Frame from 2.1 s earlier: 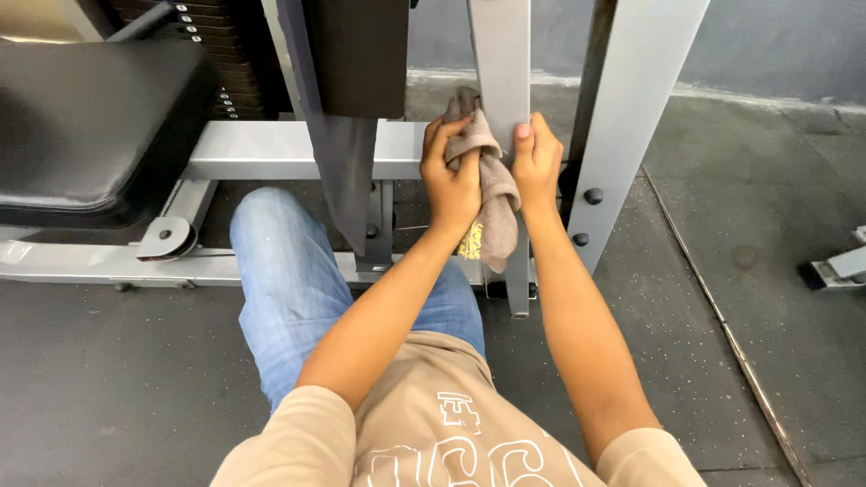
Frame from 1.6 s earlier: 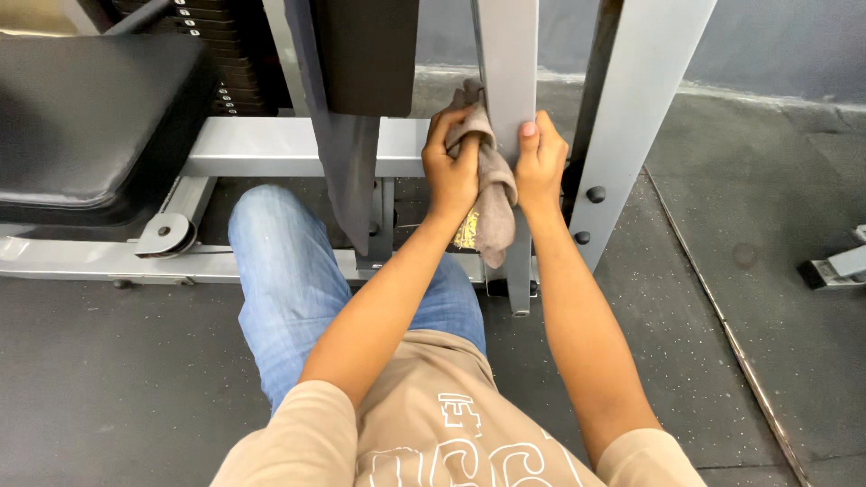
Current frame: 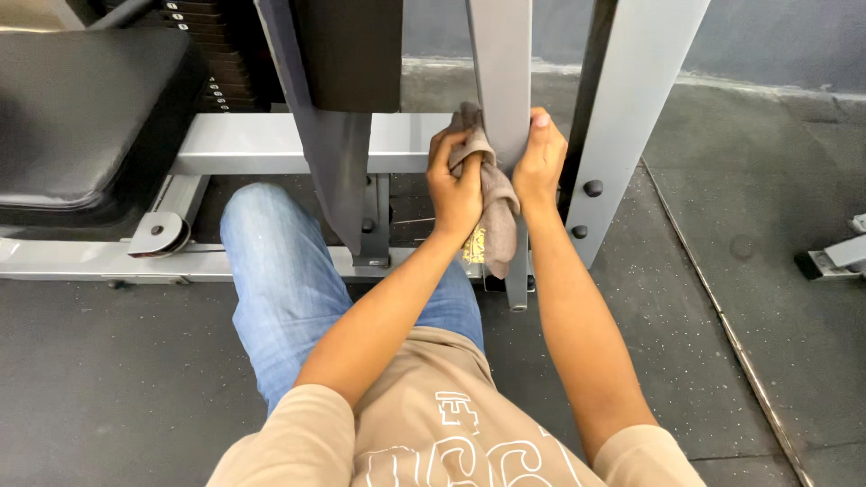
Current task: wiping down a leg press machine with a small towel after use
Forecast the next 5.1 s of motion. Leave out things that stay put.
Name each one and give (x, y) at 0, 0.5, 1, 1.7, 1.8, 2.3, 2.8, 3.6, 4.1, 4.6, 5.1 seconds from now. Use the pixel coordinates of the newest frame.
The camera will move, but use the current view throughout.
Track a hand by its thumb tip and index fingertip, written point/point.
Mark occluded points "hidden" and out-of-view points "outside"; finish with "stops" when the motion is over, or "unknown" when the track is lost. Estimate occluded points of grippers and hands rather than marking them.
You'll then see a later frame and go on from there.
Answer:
small grey-brown towel: (489, 183) (488, 173) (487, 183) (488, 206) (485, 213) (580, 150) (555, 61) (548, 69) (548, 41) (546, 53) (541, 62)
left hand: (478, 149)/(475, 136) (474, 128)/(471, 119) (475, 145)/(473, 131) (478, 171)/(478, 151) (479, 177)/(479, 149) (531, 147)/(506, 85) (477, 48)/(472, 6) (481, 43)/outside stops
right hand: (550, 114)/(516, 128) (549, 115)/(516, 128) (549, 115)/(517, 129) (549, 118)/(525, 103) (553, 147)/(553, 116) (581, 139)/(628, 116) (559, 55)/(574, 38) (554, 15)/(551, 13) outside outside (554, 1)/outside

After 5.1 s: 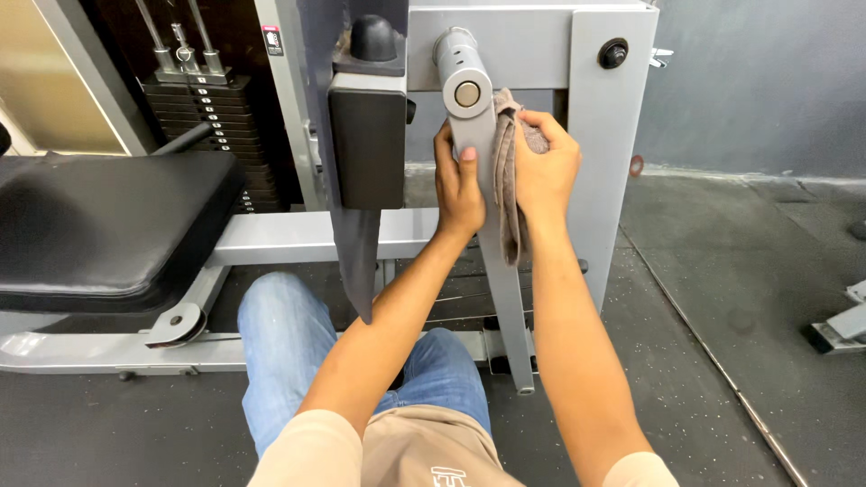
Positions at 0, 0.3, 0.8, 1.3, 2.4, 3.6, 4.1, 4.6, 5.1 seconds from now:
small grey-brown towel: (511, 162) (515, 157) (515, 167) (516, 168) (513, 166) (513, 174) (511, 182) (512, 176) (514, 193)
right hand: (515, 122)/(515, 116) (516, 112)/(515, 109) (515, 140)/(516, 133) (516, 141)/(517, 135) (514, 138)/(508, 135) (516, 149)/(512, 146) (516, 158)/(510, 152) (512, 150)/(507, 144) (513, 165)/(509, 157)

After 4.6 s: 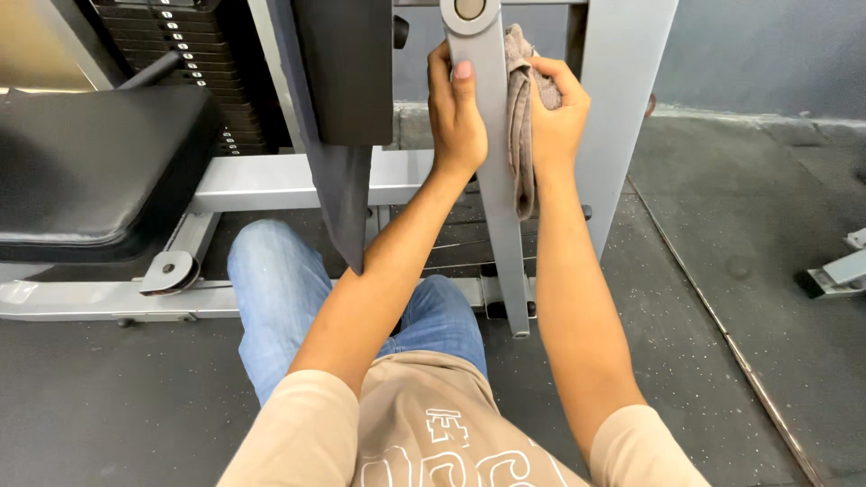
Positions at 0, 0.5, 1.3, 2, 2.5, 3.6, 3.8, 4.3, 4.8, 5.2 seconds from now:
small grey-brown towel: (524, 107) (524, 128) (524, 150) (522, 171) (522, 168) (522, 186) stops
left hand: (459, 66)/(467, 45) (458, 63)/(463, 44) (486, 91)/(449, 36) (494, 133)/(446, 80) (477, 135)/(487, 122) stops
right hand: (525, 75)/(520, 67) (525, 95)/(521, 84) (528, 119)/(522, 113) (529, 144)/(527, 141) (524, 139)/(524, 130) (523, 162)/(524, 155) stops

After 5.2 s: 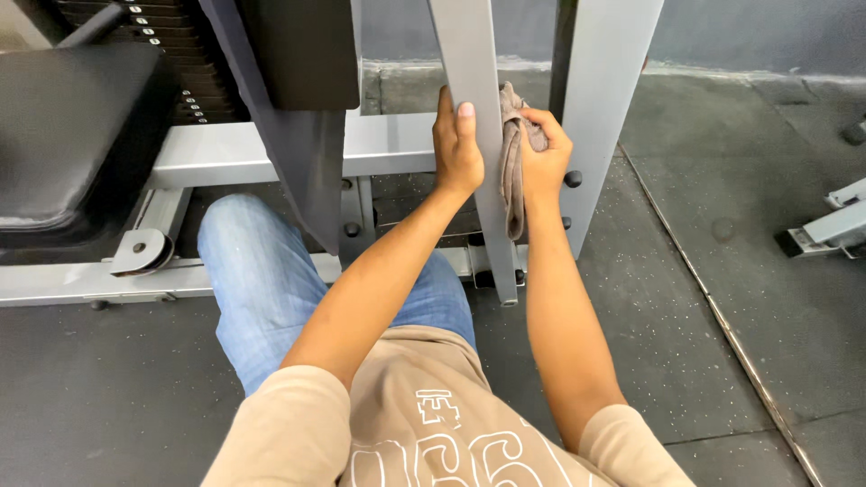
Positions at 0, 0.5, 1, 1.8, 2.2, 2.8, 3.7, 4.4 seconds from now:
small grey-brown towel: (514, 152) (514, 168) (514, 172) (514, 182) (514, 182) (507, 189) (508, 186) (509, 211)
left hand: (462, 103)/(476, 89) (465, 113)/(472, 101) (473, 141)/(475, 128) (472, 142)/(475, 126) (472, 140)/(475, 121) (473, 141)/(476, 127) (475, 137)/(478, 128) (475, 136)/(476, 120)
right hand: (518, 123)/(514, 117) (516, 145)/(516, 137) (517, 150)/(515, 143) (515, 158)/(516, 148) (514, 155)/(515, 147) (516, 154)/(520, 147) (512, 148)/(515, 141) (518, 176)/(519, 168)

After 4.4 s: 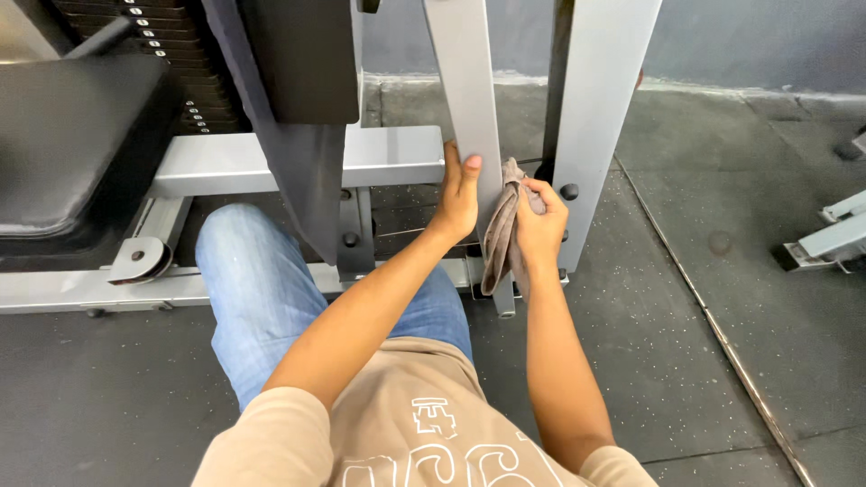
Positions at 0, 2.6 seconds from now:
small grey-brown towel: (506, 225) (513, 266)
left hand: (473, 152)/(474, 136) (486, 229)/(461, 207)
right hand: (515, 191)/(517, 183) (519, 234)/(517, 233)

